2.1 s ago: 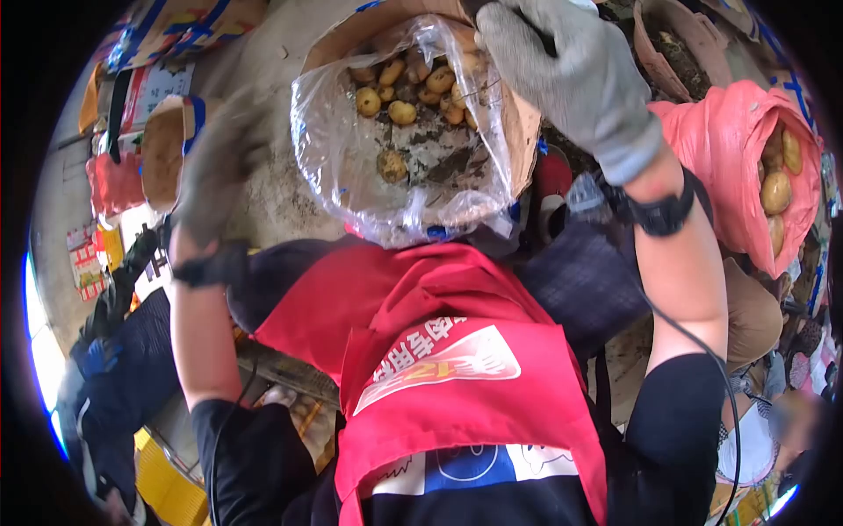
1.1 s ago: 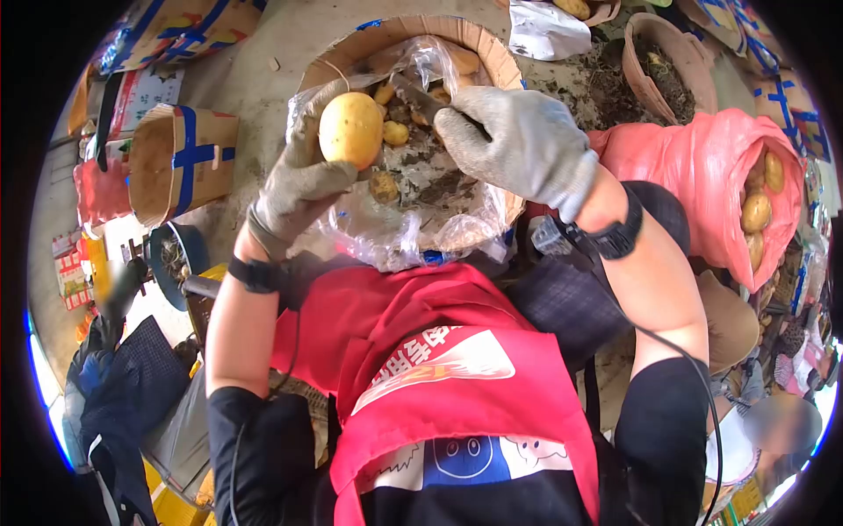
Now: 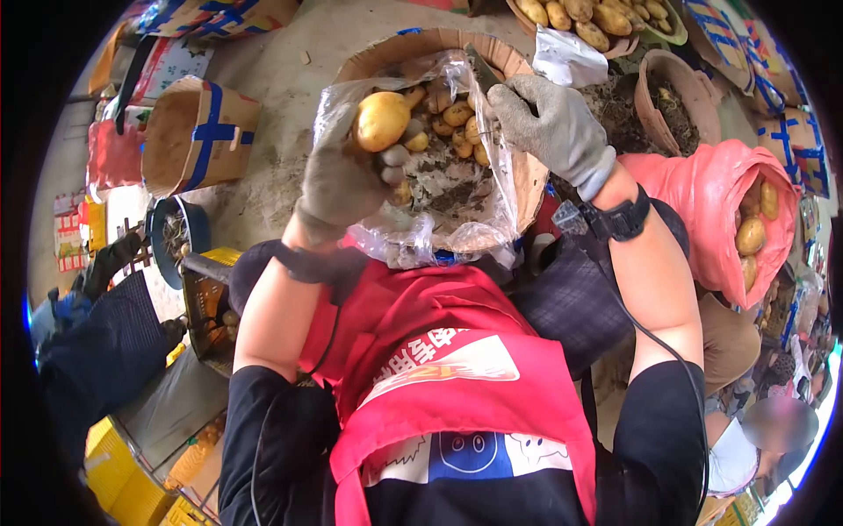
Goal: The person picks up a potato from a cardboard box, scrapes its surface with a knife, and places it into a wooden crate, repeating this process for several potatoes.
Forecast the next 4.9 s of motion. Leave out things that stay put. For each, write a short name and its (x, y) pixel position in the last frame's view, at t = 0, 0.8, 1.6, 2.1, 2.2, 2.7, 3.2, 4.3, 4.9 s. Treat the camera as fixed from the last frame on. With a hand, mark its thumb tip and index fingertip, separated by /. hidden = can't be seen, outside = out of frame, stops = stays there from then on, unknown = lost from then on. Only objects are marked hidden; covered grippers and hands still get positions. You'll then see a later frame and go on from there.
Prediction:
muddy knife: (483, 74) hidden (542, 46) (444, 122) (444, 138) (425, 152) (429, 151) (471, 159) (489, 147)
oval yellow potato: (416, 139) (416, 139) (418, 123) (425, 144) (426, 142) (410, 121) (415, 121) hidden hidden
left hand: (346, 106)/(395, 104) (169, 195)/(186, 168) (428, 127)/(417, 119) (434, 170)/(432, 112) (431, 164)/(431, 116) (379, 121)/(413, 108) (388, 126)/(436, 117) (228, 341)/(236, 334) (387, 165)/(388, 143)
right hand: (494, 96)/(499, 102) (504, 92)/(505, 112) (550, 67)/(549, 58) (466, 135)/(484, 138) (466, 147)/(485, 148) (444, 151)/(467, 152) (450, 160)/(473, 158) (492, 169)/(505, 160) (505, 161)/(523, 160)

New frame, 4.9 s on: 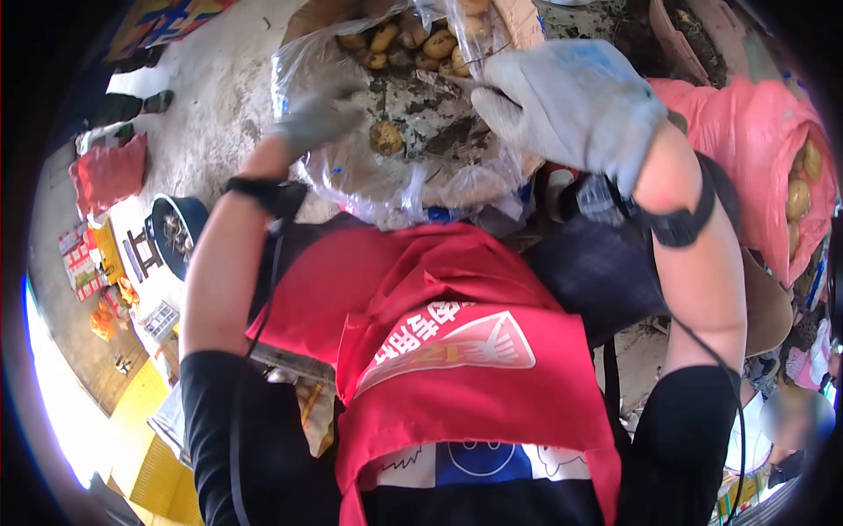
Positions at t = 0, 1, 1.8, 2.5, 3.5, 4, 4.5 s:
muddy knife: (458, 83) (391, 40) (355, 84) (357, 67) (336, 102) (335, 99) (352, 45)
round muddy potato: (386, 137) (363, 95) (355, 67) (333, 60) (327, 54) (323, 50) (332, 58)
left hand: (351, 121)/(351, 95) (372, 138)/(365, 26) (383, 110)/(351, 22) (305, 78)/(345, 32) (323, 63)/(338, 37) (304, 57)/(344, 38) (290, 56)/(321, 22)
right hand: (483, 99)/(511, 93) (423, 56)/(456, 56) (383, 88)/(427, 80) (381, 87)/(427, 80) (357, 110)/(399, 93) (359, 102)/(400, 87) (377, 62)/(416, 60)

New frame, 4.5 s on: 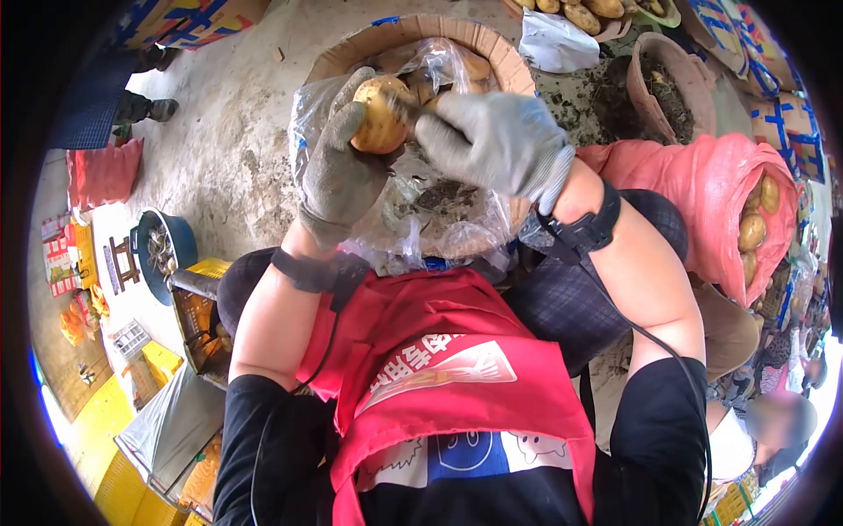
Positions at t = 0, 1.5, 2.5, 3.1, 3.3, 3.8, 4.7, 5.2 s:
muddy knife: (404, 108) (408, 100) (410, 107) (388, 172) (402, 116) (396, 116) (386, 152) (429, 59)
round muddy potato: (381, 114) (376, 123) (372, 123) (372, 125) (368, 125) (368, 121) (374, 126) (220, 149)
left hand: (354, 105)/(376, 79) (343, 102)/(391, 96) (410, 148)/(391, 93) (349, 117)/(385, 99) (335, 104)/(384, 94) (370, 114)/(390, 103) (344, 102)/(391, 104) (205, 152)/(222, 136)
right hand: (425, 128)/(451, 131) (418, 124)/(445, 125) (413, 126)/(441, 128) (408, 174)/(439, 163) (413, 141)/(444, 137) (408, 137)/(439, 134) (407, 150)/(436, 145) (443, 84)/(458, 76)

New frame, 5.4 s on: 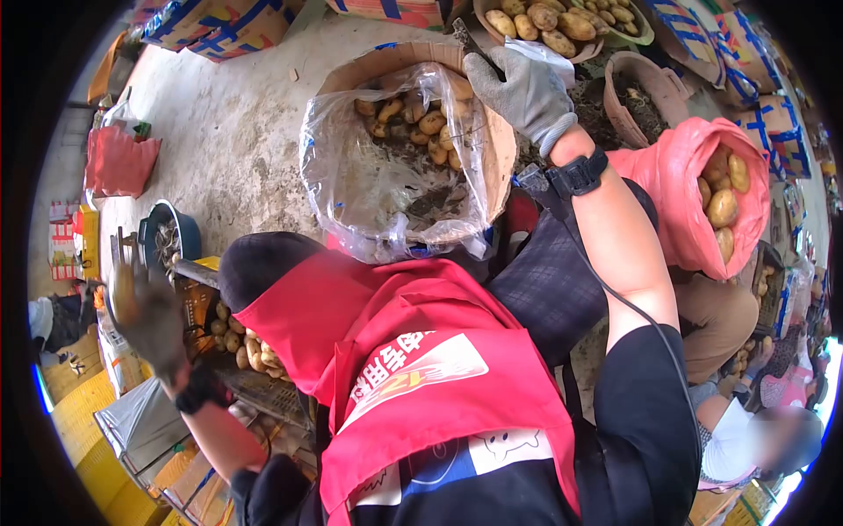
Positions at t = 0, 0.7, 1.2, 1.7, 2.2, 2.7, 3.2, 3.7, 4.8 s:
muddy knife: (466, 39) (512, 34) (536, 47) (520, 38) hidden hidden hidden hidden hidden
large long potato: hidden hidden hidden hidden hidden hidden (416, 87) (417, 63) hidden
left hand: (134, 287)/(134, 267) (223, 149)/(232, 129) (394, 109)/(377, 114) (340, 15)/(340, 11) (262, 77)/(277, 64) (192, 114)/(207, 95) (190, 117)/(201, 94) (226, 96)/(245, 79) (285, 87)/(288, 83)
right hand: (466, 63)/(473, 61) (516, 62)/(519, 59) (523, 65)/(531, 67) (516, 56)/(523, 62) (527, 106)/(536, 100) (399, 137)/(406, 109) (449, 52)/(465, 39) (409, 67)/(431, 57) (404, 111)/(413, 91)

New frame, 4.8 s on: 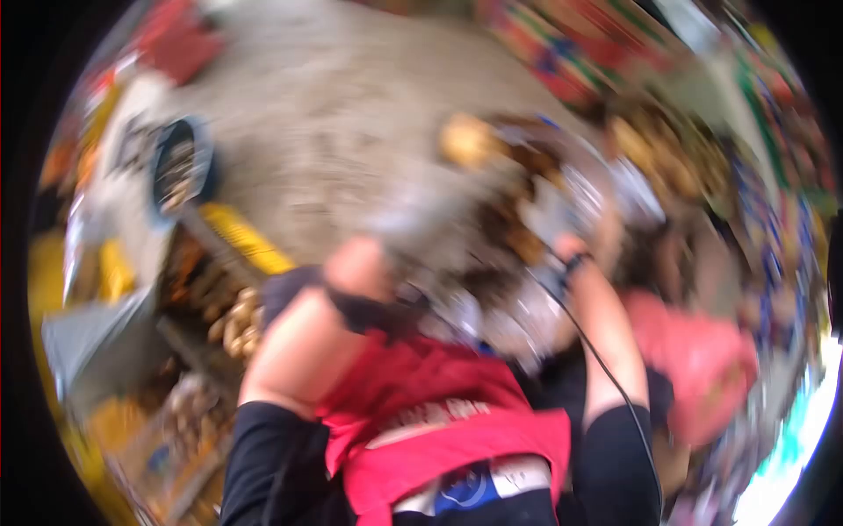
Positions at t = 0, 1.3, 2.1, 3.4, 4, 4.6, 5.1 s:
small round potato: (466, 141) (534, 293) (557, 270) (167, 440) (153, 472) (152, 476) (152, 462)
large long potato: hidden (754, 401) (720, 319) outside stops
left hand: (506, 169)/(488, 144) (575, 255)/(583, 246) (594, 234)/(598, 229) (172, 455)/(153, 428) (163, 483)/(143, 463) (159, 483)/(150, 474) (166, 468)/(138, 451)
right hand: (528, 202)/(542, 183) (638, 269)/(656, 201) (651, 257)/(635, 227) (594, 225)/(581, 214) (572, 234)/(567, 220) (570, 227)/(563, 217) (571, 228)/(561, 217)

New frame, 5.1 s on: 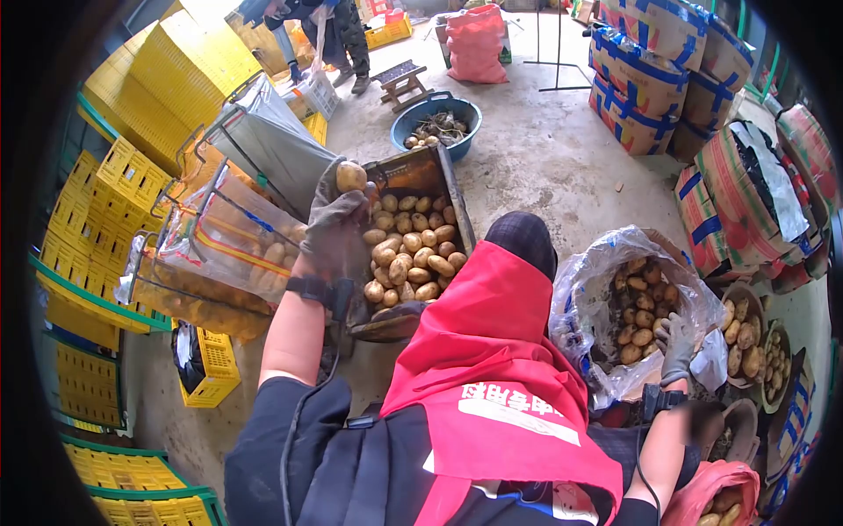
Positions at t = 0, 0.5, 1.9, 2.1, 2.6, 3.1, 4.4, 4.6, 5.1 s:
speckled yellow potato: hidden hidden hidden (663, 317) (691, 307) (688, 315) (669, 327) (666, 317) (664, 328)
left hand: (356, 191)/(349, 163) (237, 118)/(263, 104) (666, 220)/(671, 230) (661, 218)/(666, 230) (688, 306)/(687, 321) (679, 330)/(691, 309) (667, 342)/(678, 324) (666, 333)/(669, 320) (659, 347)/(677, 330)
right hand: (676, 319)/(672, 313) (672, 321)/(671, 317) (657, 321)/(668, 324) (657, 315)/(665, 321) (684, 322)/(701, 296) (692, 318)/(707, 311) (689, 318)/(689, 317) (695, 320)/(709, 312) (693, 322)/(702, 314)

